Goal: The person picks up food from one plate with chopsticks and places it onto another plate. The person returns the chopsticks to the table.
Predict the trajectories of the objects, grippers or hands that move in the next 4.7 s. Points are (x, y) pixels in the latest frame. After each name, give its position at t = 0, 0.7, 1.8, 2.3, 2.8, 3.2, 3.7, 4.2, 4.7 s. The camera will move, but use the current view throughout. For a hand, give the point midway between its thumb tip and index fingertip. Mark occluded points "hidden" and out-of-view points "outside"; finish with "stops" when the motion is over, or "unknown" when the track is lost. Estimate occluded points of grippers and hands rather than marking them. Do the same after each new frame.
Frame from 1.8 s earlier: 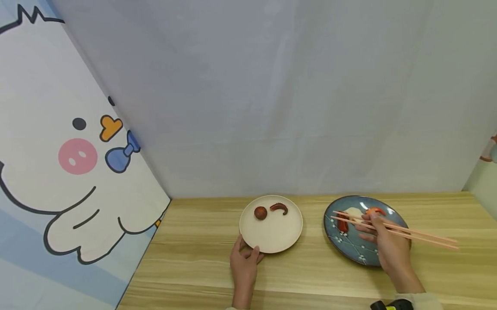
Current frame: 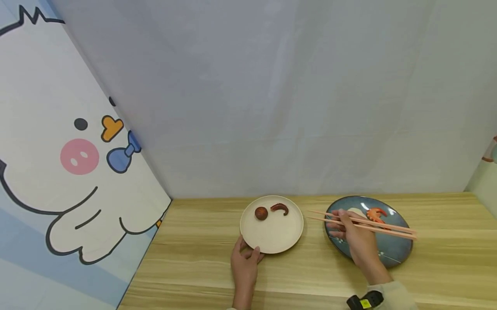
pair of wooden chopsticks: (362, 224) (348, 220) (332, 214) (327, 212) (323, 210) (320, 209) (317, 208) (315, 208) (313, 207)
right hand: (327, 206) (315, 205) (306, 200) (301, 198) (297, 198) (296, 198) (294, 198) stops

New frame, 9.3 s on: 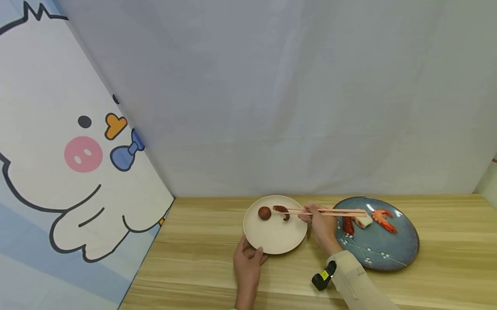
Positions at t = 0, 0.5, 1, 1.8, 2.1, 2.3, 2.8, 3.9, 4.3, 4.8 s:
pair of wooden chopsticks: (321, 212) (323, 211) (324, 213) (329, 215) (331, 215) (334, 216) (337, 216) (348, 218) (352, 218) (357, 217)
dark red octopus tentacle: (283, 210) (283, 209) (283, 208) (285, 209) (287, 209) (289, 208) (290, 208) (298, 207) (301, 205) (305, 204)
right hand: (302, 201) (302, 200) (303, 199) (307, 201) (308, 201) (309, 201) (313, 201) (322, 202) (325, 202) (330, 200)

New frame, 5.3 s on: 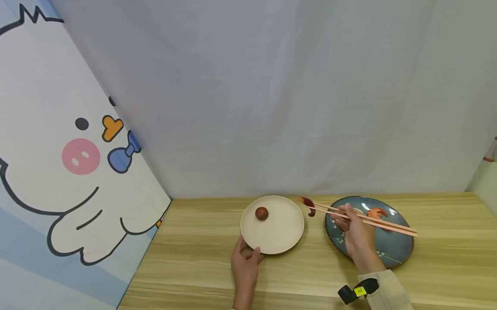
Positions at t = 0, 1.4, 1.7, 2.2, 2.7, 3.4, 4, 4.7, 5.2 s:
pair of wooden chopsticks: (362, 219) (377, 222) (381, 224) (387, 226) (394, 228) (404, 232) (412, 240) (425, 246) (432, 250)
dark red octopus tentacle: (309, 203) (321, 203) (326, 203) (331, 203) (336, 204) (345, 206) (352, 211) (361, 214) (367, 217)
right hand: (334, 201) (347, 202) (352, 203) (358, 205) (364, 205) (372, 208) (381, 214) (390, 219) (396, 222)

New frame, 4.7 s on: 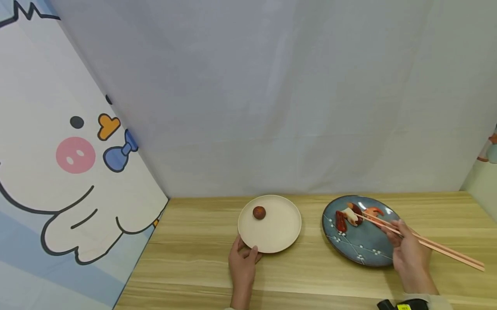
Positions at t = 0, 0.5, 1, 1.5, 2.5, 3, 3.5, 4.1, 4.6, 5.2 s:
pair of wooden chopsticks: (419, 240) (426, 244) (432, 248) (436, 250) (438, 256) (439, 256) (437, 254) stops
dark red octopus tentacle: (357, 211) (363, 213) (371, 215) (378, 221) (383, 230) (383, 231) (378, 232) stops
right hand: (386, 215) (391, 218) (399, 222) (406, 227) (409, 232) (410, 233) (408, 231) stops

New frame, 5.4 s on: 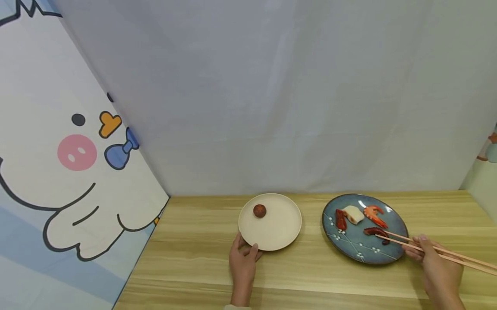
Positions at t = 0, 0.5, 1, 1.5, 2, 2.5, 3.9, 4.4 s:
pair of wooden chopsticks: (436, 251) (437, 251) (439, 248) (432, 246) (422, 246) (411, 241) (379, 231) (370, 228)
right hand: (405, 227) (408, 228) (411, 225) (396, 222) (381, 218) (371, 216) (343, 210) (335, 207)

